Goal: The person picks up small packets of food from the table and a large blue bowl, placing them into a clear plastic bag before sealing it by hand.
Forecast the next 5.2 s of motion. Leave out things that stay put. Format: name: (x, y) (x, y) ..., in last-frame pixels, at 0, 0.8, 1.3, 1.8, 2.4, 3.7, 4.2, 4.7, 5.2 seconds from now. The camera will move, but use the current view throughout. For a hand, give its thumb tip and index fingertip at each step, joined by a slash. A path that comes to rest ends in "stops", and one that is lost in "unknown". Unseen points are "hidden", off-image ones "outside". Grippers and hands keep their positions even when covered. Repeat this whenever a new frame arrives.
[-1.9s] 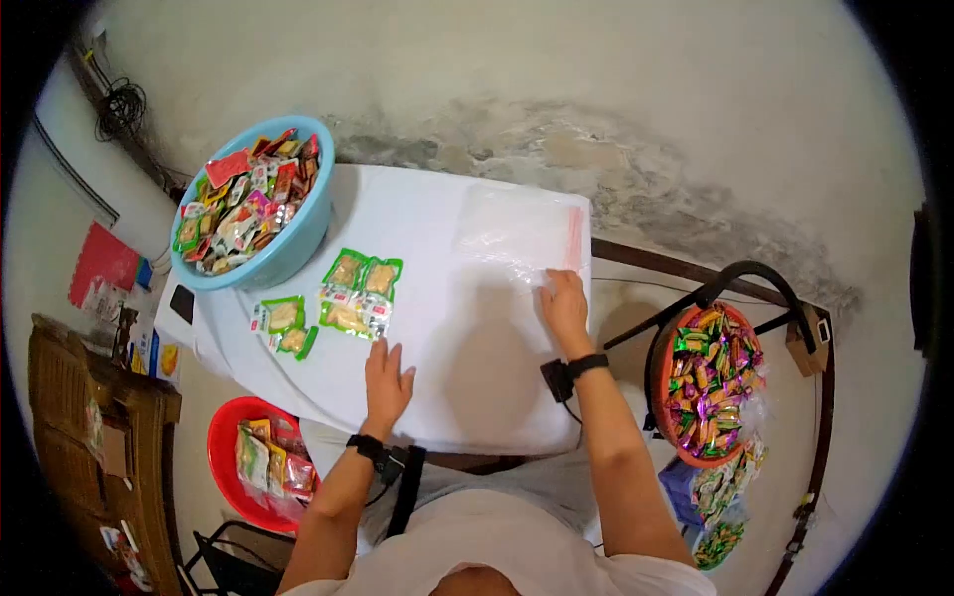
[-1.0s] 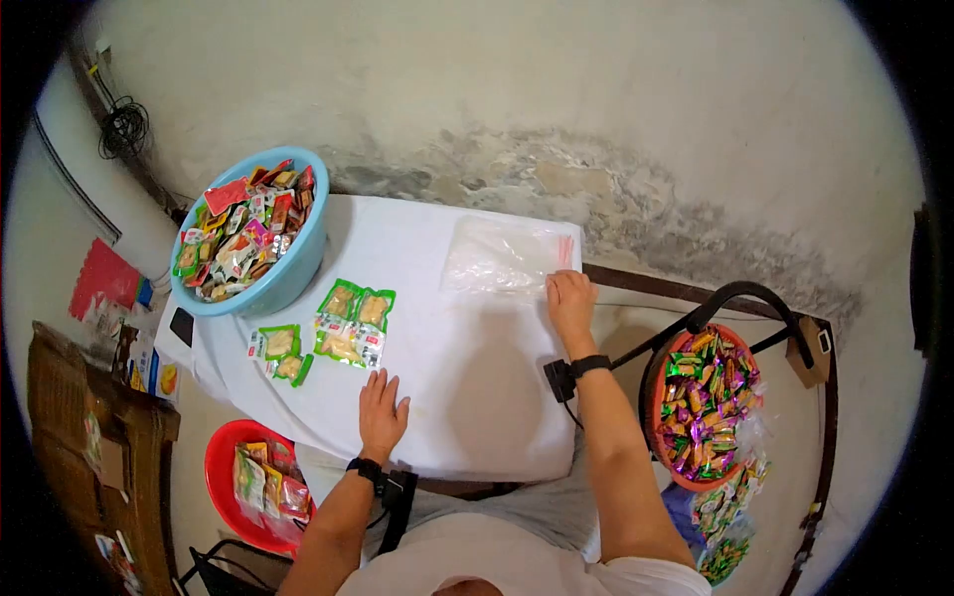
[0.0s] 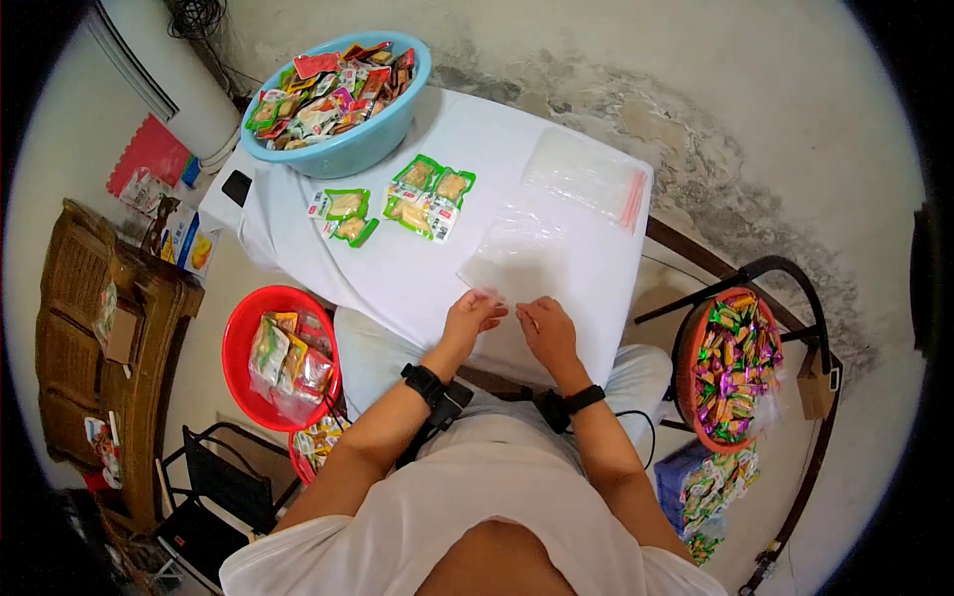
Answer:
clear zip plastic bag: (516, 259) (513, 263) (519, 261) (511, 249) (526, 253) (528, 259) (528, 267) (540, 255) (513, 260)
light green snack packet: (419, 215) (419, 215) (419, 215) (419, 215) (419, 215) (449, 323) (499, 306) (528, 277) (508, 272)
left hand: (490, 294)/(493, 292) (487, 305)/(489, 307) (494, 304)/(493, 308) (479, 284)/(477, 285) (428, 245)/(417, 240) (428, 320)/(432, 301) (485, 325)/(493, 303) (505, 293)/(512, 280) (488, 292)/(488, 274)
right hand: (520, 312)/(523, 307) (505, 318)/(510, 305) (519, 311)/(518, 299) (537, 266)/(540, 255) (538, 284)/(540, 284) (523, 293)/(525, 291) (514, 310)/(512, 304) (507, 316)/(506, 309) (492, 314)/(492, 304)

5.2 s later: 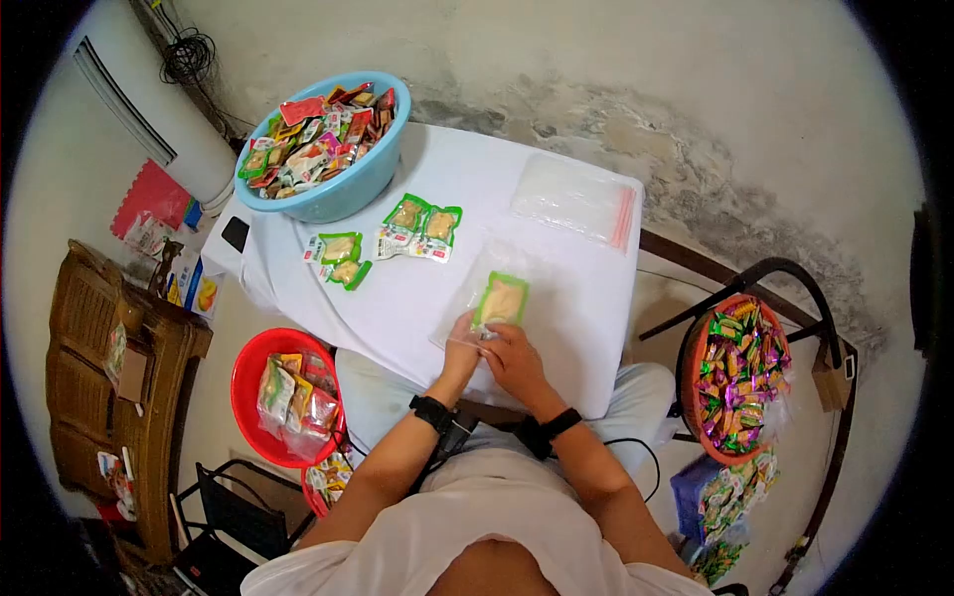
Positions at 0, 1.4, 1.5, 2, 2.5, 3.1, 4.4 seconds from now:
clear zip plastic bag: (499, 295) (482, 293) (480, 294) (473, 296) (472, 297) (478, 299) (488, 304)
light green snack packet: (499, 305) (483, 265) (482, 265) (476, 267) stops
green snack packet: (402, 222) (402, 222) (402, 222) (402, 222) (402, 222) (406, 203) (511, 291)
left hand: (481, 327)/(481, 308) (480, 288)/(473, 269) (477, 286)/(477, 275) (477, 294)/(463, 278) (410, 282)/(407, 272) (398, 222)/(397, 210) (495, 307)/(502, 310)
right hand: (483, 350)/(483, 339) (504, 356)/(494, 331) (503, 356)/(492, 331) (505, 351)/(497, 330) (508, 342)/(507, 326) (504, 341)/(504, 336) (486, 343)/(484, 333)

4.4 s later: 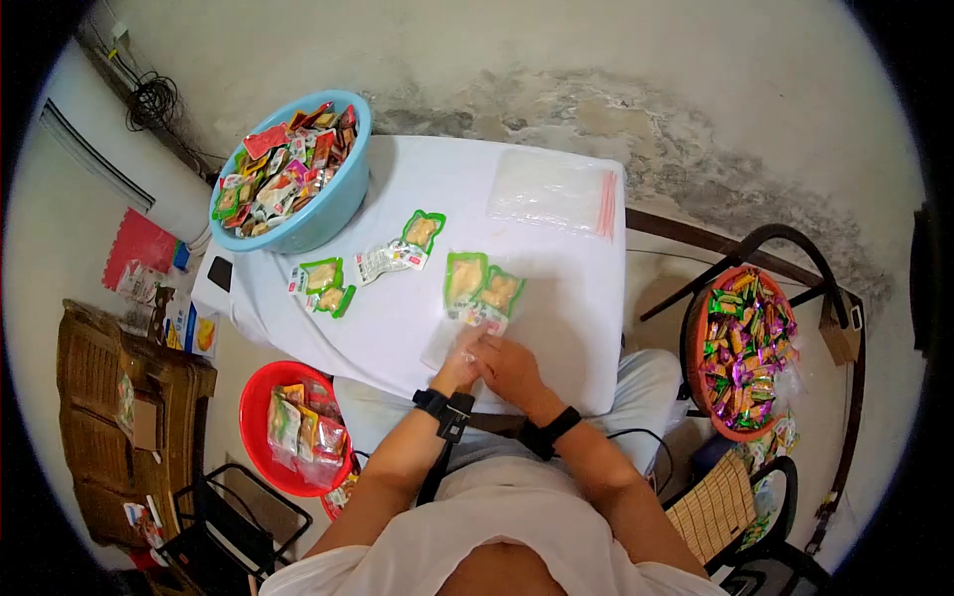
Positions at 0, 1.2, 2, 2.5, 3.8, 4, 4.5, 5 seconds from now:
green snack packet: (496, 298) (506, 289) (507, 289) (507, 292) (512, 283) stops
green snack packet: (419, 237) (419, 237) (405, 260) (463, 393) (489, 294) stops
pink and white snack packet: (380, 261) (380, 261) (380, 261) (380, 261) (380, 261) (380, 261) (391, 254) (371, 324)
left hand: (483, 316)/(491, 317) (416, 260)/(397, 243) (406, 257)/(408, 253) (474, 399)/(463, 374) (487, 338)/(477, 309) (438, 389)/(450, 383) (380, 269)/(378, 245) (360, 327)/(372, 318)
right hand: (478, 356)/(474, 346) (490, 355)/(490, 348) (487, 351)/(488, 348) (483, 346)/(481, 341) (487, 350)/(483, 342) (487, 352)/(484, 344) (489, 350)/(489, 345) (485, 335)/(486, 329)

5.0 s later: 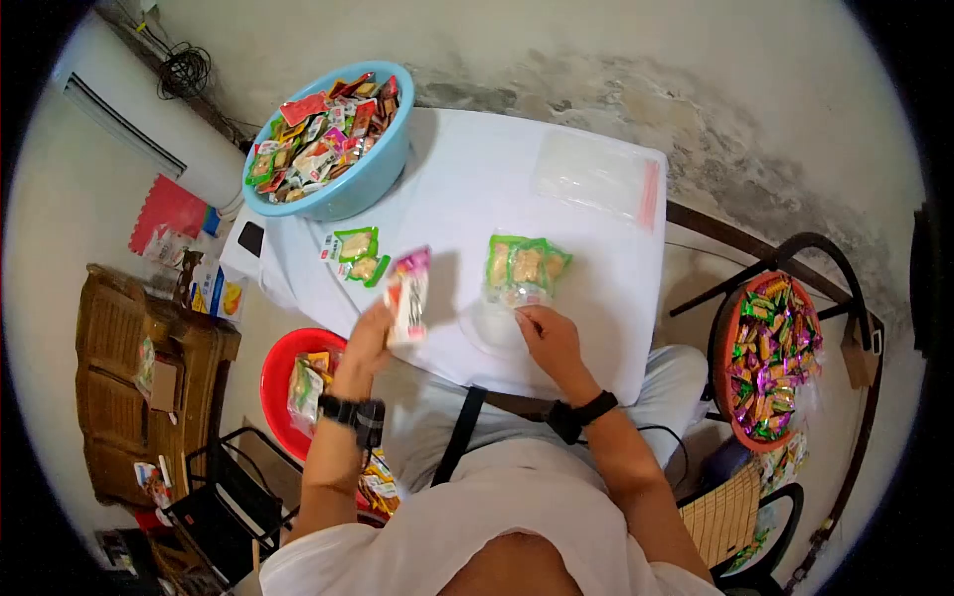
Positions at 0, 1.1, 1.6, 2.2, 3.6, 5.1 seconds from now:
pink and white snack packet: (407, 295) (472, 395) (473, 382) (503, 283) (489, 270) (507, 285)
green packet with round snack: (350, 244) (350, 244) (350, 244) (350, 244) (353, 243) (500, 322)
left hand: (394, 298)/(407, 289) (417, 361)/(404, 324) (458, 388)/(467, 377) (508, 317)/(513, 309) (344, 255)/(323, 245) (488, 350)/(487, 334)
right hand: (520, 315)/(522, 309) (506, 383)/(504, 372) (525, 335)/(527, 315) (515, 340)/(504, 330) (523, 350)/(521, 343) (500, 331)/(497, 317)

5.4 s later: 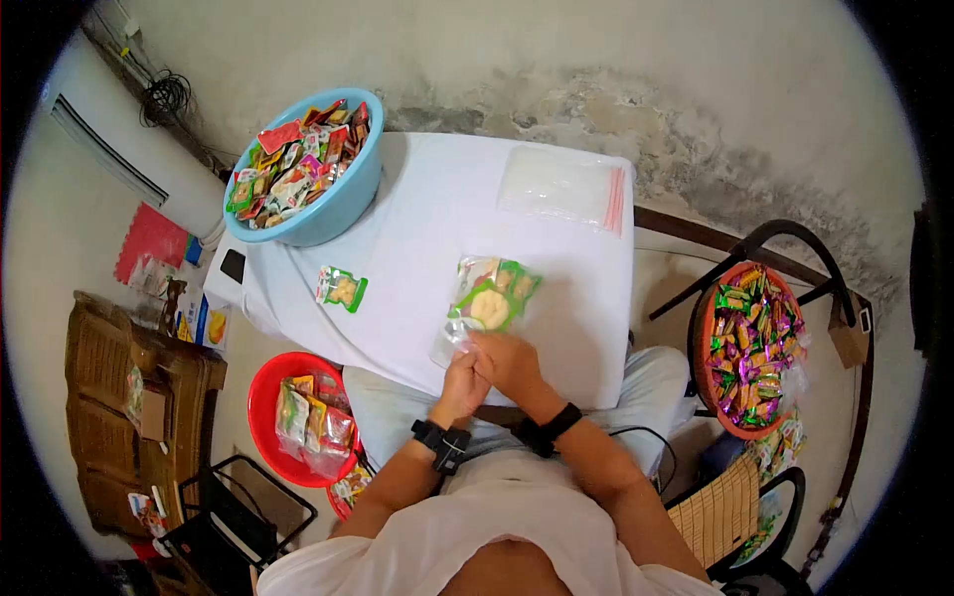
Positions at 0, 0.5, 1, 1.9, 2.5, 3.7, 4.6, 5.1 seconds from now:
pink and white snack packet: (473, 277) (460, 294) (458, 290) (461, 284) (463, 286) (464, 284) (460, 308) (462, 311)
green packet with round snack: (483, 311) (503, 284) (482, 274) (481, 261) (486, 263) (515, 282) (513, 290) (514, 294)
red snack packet: hidden (325, 142) (325, 142) (328, 150) (293, 157) (491, 300) (485, 296) (486, 293)
left hand: (478, 347)/(482, 335) (513, 318)/(501, 329) (334, 170)/(339, 162) (346, 159)/(346, 157) (300, 158)/(291, 150) (478, 315)/(471, 293) (483, 356)/(474, 326) (447, 358)/(458, 336)
right hand: (477, 346)/(472, 331) (487, 341)/(477, 326) (497, 337)/(491, 328) (492, 343)/(488, 335) (496, 334)/(492, 326) (487, 351)/(480, 338) (502, 356)/(504, 339) (521, 360)/(527, 355)

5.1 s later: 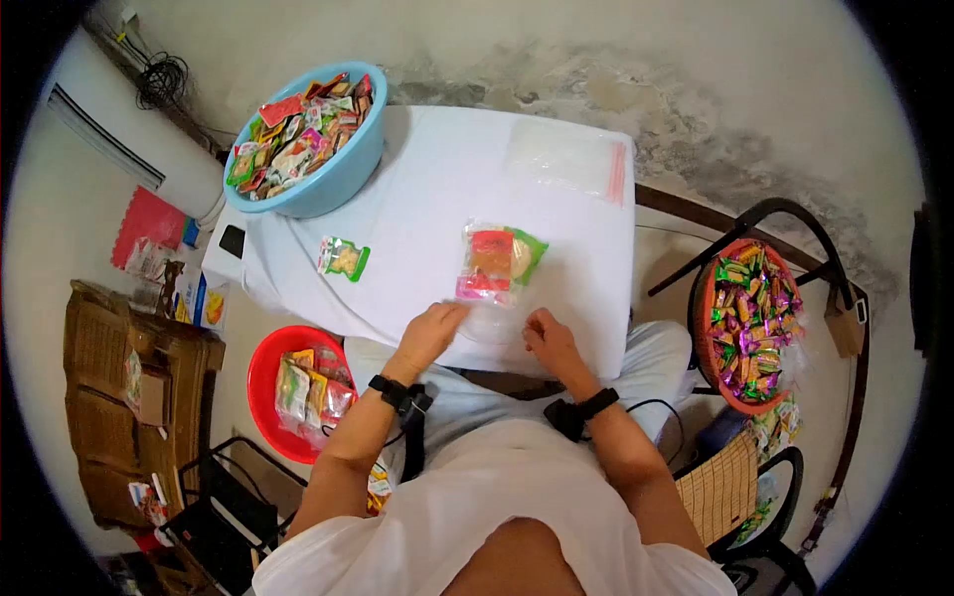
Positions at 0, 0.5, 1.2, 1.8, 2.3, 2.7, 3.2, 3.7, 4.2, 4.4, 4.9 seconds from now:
clear zip plastic bag: (493, 283) (517, 283) (514, 297) (514, 298) (512, 300) (505, 303) (518, 301) (535, 332) (269, 403) (270, 404) (284, 399)
red snack packet: (490, 259) (513, 291) (512, 300) (517, 294) (509, 296) (500, 297) (513, 292) hidden hidden hidden hidden
left hand: (451, 325)/(463, 302) (466, 255)/(467, 254) (461, 271)/(457, 252) (539, 263)/(532, 259) (460, 278)/(464, 271) (468, 269)/(468, 247) (508, 269)/(507, 263) (479, 295)/(481, 288) (234, 401)/(241, 401) (216, 403)/(219, 403) (283, 438)/(281, 429)
right hand: (525, 326)/(531, 322) (571, 239)/(574, 246) (571, 266)/(571, 265) (559, 267)/(559, 260) (563, 262)/(565, 258) (554, 267)/(553, 262) (545, 262)/(547, 251) (565, 269)/(566, 270) (510, 313)/(510, 316) (498, 312)/(495, 318) (462, 329)/(462, 332)

